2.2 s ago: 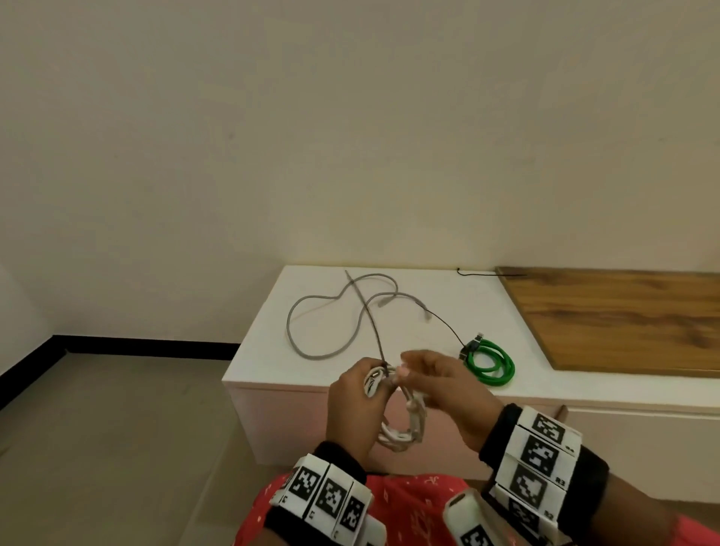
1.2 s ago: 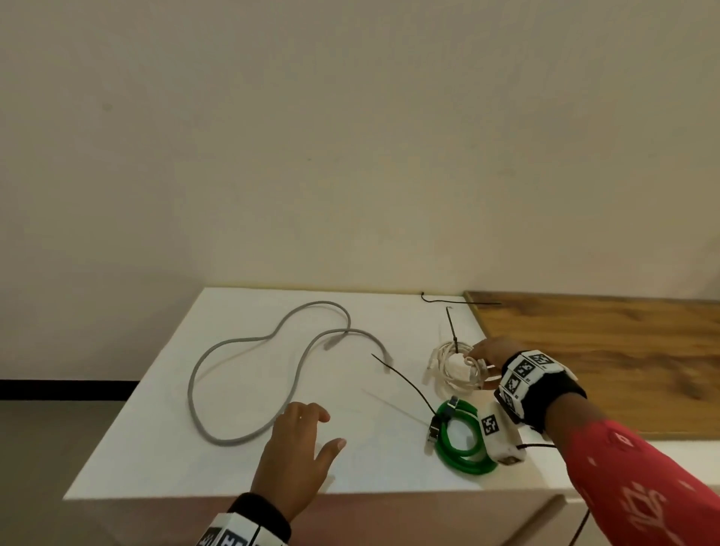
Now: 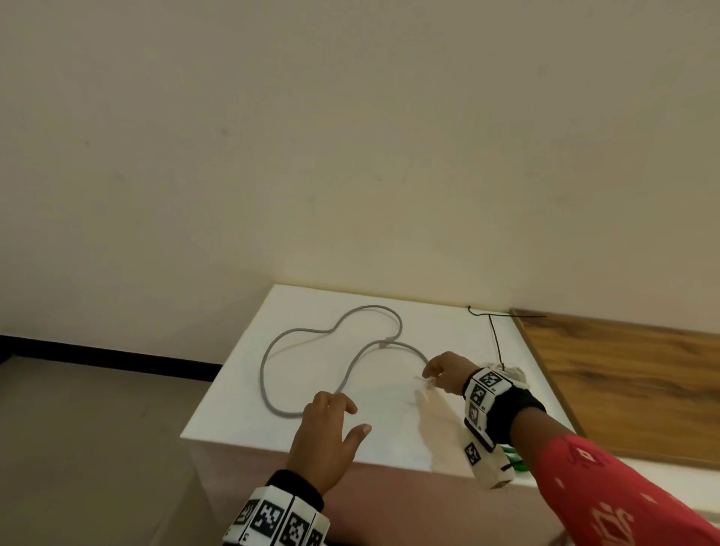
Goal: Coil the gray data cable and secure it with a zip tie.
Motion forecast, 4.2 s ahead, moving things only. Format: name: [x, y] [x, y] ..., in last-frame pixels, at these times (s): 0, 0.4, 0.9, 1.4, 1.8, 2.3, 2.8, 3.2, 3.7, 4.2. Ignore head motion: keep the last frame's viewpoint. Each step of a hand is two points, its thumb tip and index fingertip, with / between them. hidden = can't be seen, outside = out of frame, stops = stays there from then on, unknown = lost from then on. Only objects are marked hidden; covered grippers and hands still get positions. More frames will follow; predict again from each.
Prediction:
gray data cable: [328, 351] [332, 349] [300, 369] [345, 418] [396, 465] [394, 502] [414, 506] [432, 515] [457, 439] [489, 451]
left hand: [369, 414]/[358, 399] [350, 412]/[338, 394] [356, 408]/[338, 357] [394, 430]/[386, 433] [396, 474]/[405, 504] [458, 544]/[431, 522] outside [432, 529]/[397, 511] [353, 488]/[378, 485] outside/[441, 488]
right hand: [434, 380]/[424, 375] [423, 388]/[427, 383] [421, 425]/[409, 379] [500, 544]/[484, 537] [594, 503]/[539, 453] [493, 451]/[495, 472] [440, 507]/outside [454, 523]/outside [517, 435]/[527, 475] [606, 458]/[548, 456]

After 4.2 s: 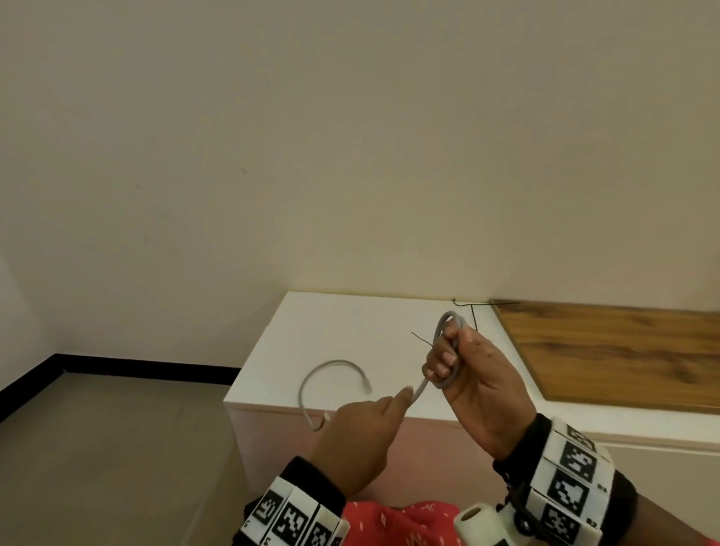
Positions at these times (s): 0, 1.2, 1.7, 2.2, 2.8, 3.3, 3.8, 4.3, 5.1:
gray data cable: [433, 362] [422, 397] [463, 337] [452, 351] [413, 393] [437, 381] [447, 371] [407, 415] [391, 427]
left hand: [376, 436]/[406, 393] [365, 370]/[375, 386] [404, 413]/[406, 434] [424, 442]/[423, 432] [382, 388]/[382, 395] [381, 404]/[386, 422] [438, 466]/[445, 466] [436, 471]/[439, 477] [384, 396]/[397, 421]
right hand: [464, 325]/[447, 338] [425, 350]/[445, 377] [478, 296]/[472, 305] [436, 354]/[434, 369] [415, 387]/[445, 416] [446, 327]/[456, 358] [460, 325]/[448, 341] [392, 409]/[400, 424] [380, 411]/[411, 461]

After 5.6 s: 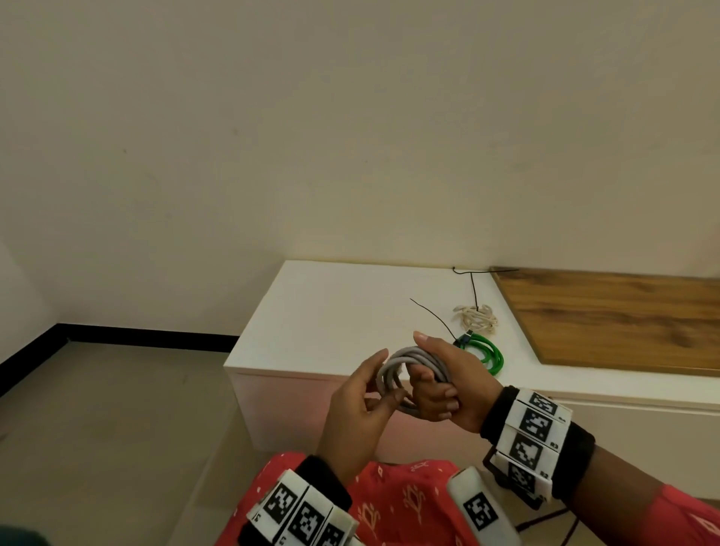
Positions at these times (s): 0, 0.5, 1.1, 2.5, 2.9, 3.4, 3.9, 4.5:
gray data cable: [411, 382] [416, 384] [417, 394] [399, 311] [395, 310] [394, 315] [414, 327] [400, 333]
black zip tie: [483, 271] [483, 271] [483, 271] [482, 262] [477, 254] [431, 300] [448, 343] [430, 358]
left hand: [407, 389]/[402, 350] [395, 369]/[413, 380] [398, 366]/[413, 379] [387, 299]/[393, 306] [384, 297]/[390, 306] [383, 298]/[387, 311] [408, 305]/[406, 315] [391, 311]/[398, 299]
right hand: [414, 331]/[429, 377] [420, 325]/[424, 371] [417, 336]/[420, 380] [491, 267]/[489, 263] [489, 255]/[482, 257] [446, 315]/[433, 317] [428, 333]/[416, 332] [410, 342]/[403, 342]

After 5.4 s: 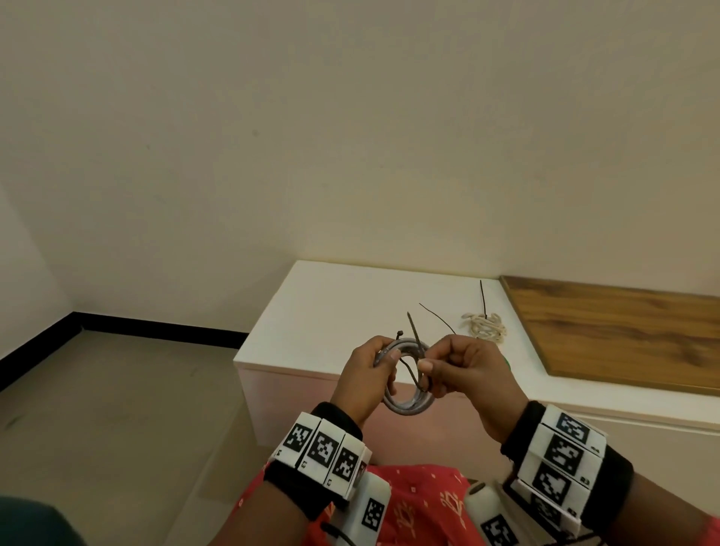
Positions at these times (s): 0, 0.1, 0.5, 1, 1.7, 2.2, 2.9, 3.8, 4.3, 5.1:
gray data cable: [406, 377] [409, 377] [407, 375] [408, 376] [419, 389] [432, 400] [430, 402] [448, 416] [460, 427] [410, 389]
black zip tie: [417, 381] [419, 380] [418, 384] [418, 385] [426, 370] [440, 366] [433, 341] [440, 333] [463, 328] [395, 312]
left hand: [395, 347]/[407, 348] [398, 347]/[410, 348] [395, 344]/[406, 344] [396, 345]/[408, 344] [415, 358]/[422, 353] [431, 369]/[434, 364] [421, 366]/[430, 371] [455, 394]/[446, 386] [458, 393]/[457, 385] [395, 348]/[397, 355]
right hand: [416, 365]/[423, 368] [418, 363]/[428, 372] [416, 367]/[428, 377] [417, 365]/[429, 376] [426, 351]/[427, 352] [438, 347]/[440, 355] [454, 316]/[443, 318] [434, 342]/[431, 346] [454, 343]/[454, 340] [412, 359]/[415, 342]

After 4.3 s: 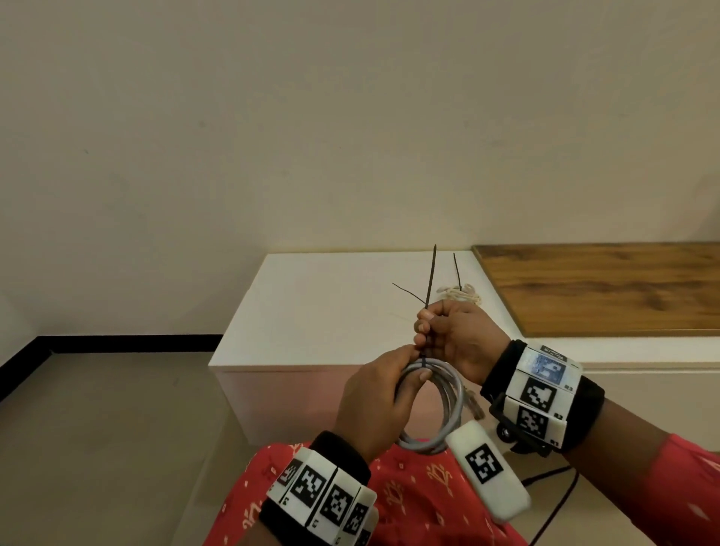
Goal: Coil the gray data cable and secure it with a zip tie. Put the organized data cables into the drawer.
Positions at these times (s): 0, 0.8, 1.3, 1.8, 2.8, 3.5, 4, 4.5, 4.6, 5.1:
gray data cable: [431, 404] [382, 373] [377, 367] [373, 368] [354, 343] [392, 337] [393, 317] stops
black zip tie: [429, 304] [361, 297] [334, 288] [331, 294] [307, 302] [342, 315] [354, 300] stops
left hand: [428, 369]/[430, 361] [366, 332]/[369, 339] [359, 326]/[363, 333] [350, 325]/[360, 334] [319, 311]/[336, 326] [368, 332]/[378, 330] [370, 323]/[383, 318] [325, 342]/[317, 316] [302, 347]/[288, 321] [255, 373]/[221, 367]
right hand: [425, 320]/[422, 317] [382, 341]/[385, 323] [394, 341]/[386, 348] [387, 345]/[381, 354] [370, 386]/[358, 362] [411, 343]/[414, 335] [415, 336]/[407, 330] [394, 360]/[385, 343] [388, 374]/[376, 355] [389, 404]/[367, 384]

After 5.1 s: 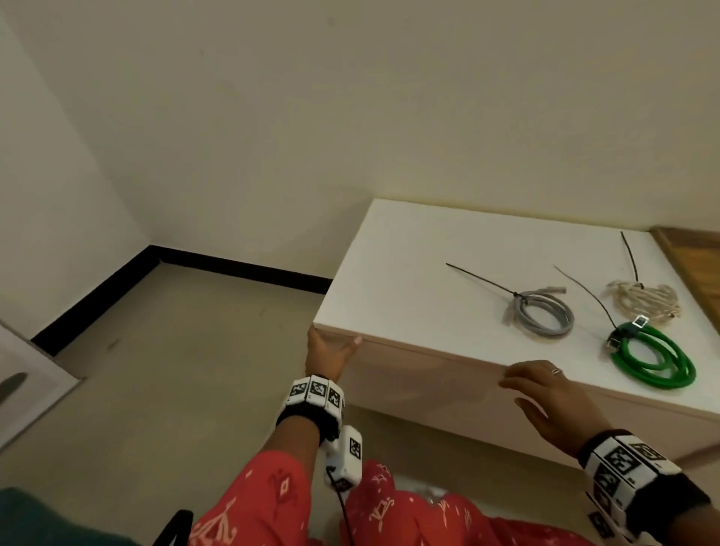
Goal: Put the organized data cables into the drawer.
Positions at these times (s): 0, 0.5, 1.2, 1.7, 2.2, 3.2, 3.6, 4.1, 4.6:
gray data cable: [542, 312] [542, 312] [542, 312] [542, 312] [546, 314] [495, 345] [402, 383] [397, 395] [400, 419]
green coiled data cable: [651, 355] [651, 355] [651, 355] [651, 355] [633, 349] [614, 370] [511, 418] [464, 406] [442, 421]
black zip tie: [485, 279] [485, 279] [485, 279] [485, 279] [476, 276] [414, 305] [336, 330] [338, 335] [356, 367]
white cabinet drawer: [501, 408] [512, 412] [514, 479] [505, 499] stops
left hand: [359, 341]/[320, 323] [347, 333]/[320, 334] [360, 433]/[365, 435] [395, 415]/[385, 404] [572, 343]/[543, 279] [508, 377]/[510, 319] [403, 413]/[392, 373] [396, 418]/[391, 387] [390, 443]/[400, 413]
right hand: [524, 421]/[501, 391] [532, 412]/[518, 388] [592, 500]/[581, 500] [610, 505]/[612, 509] [608, 366]/[628, 314] [592, 389]/[598, 340] [486, 446]/[475, 392] [441, 422]/[445, 381] [435, 435]/[432, 398]

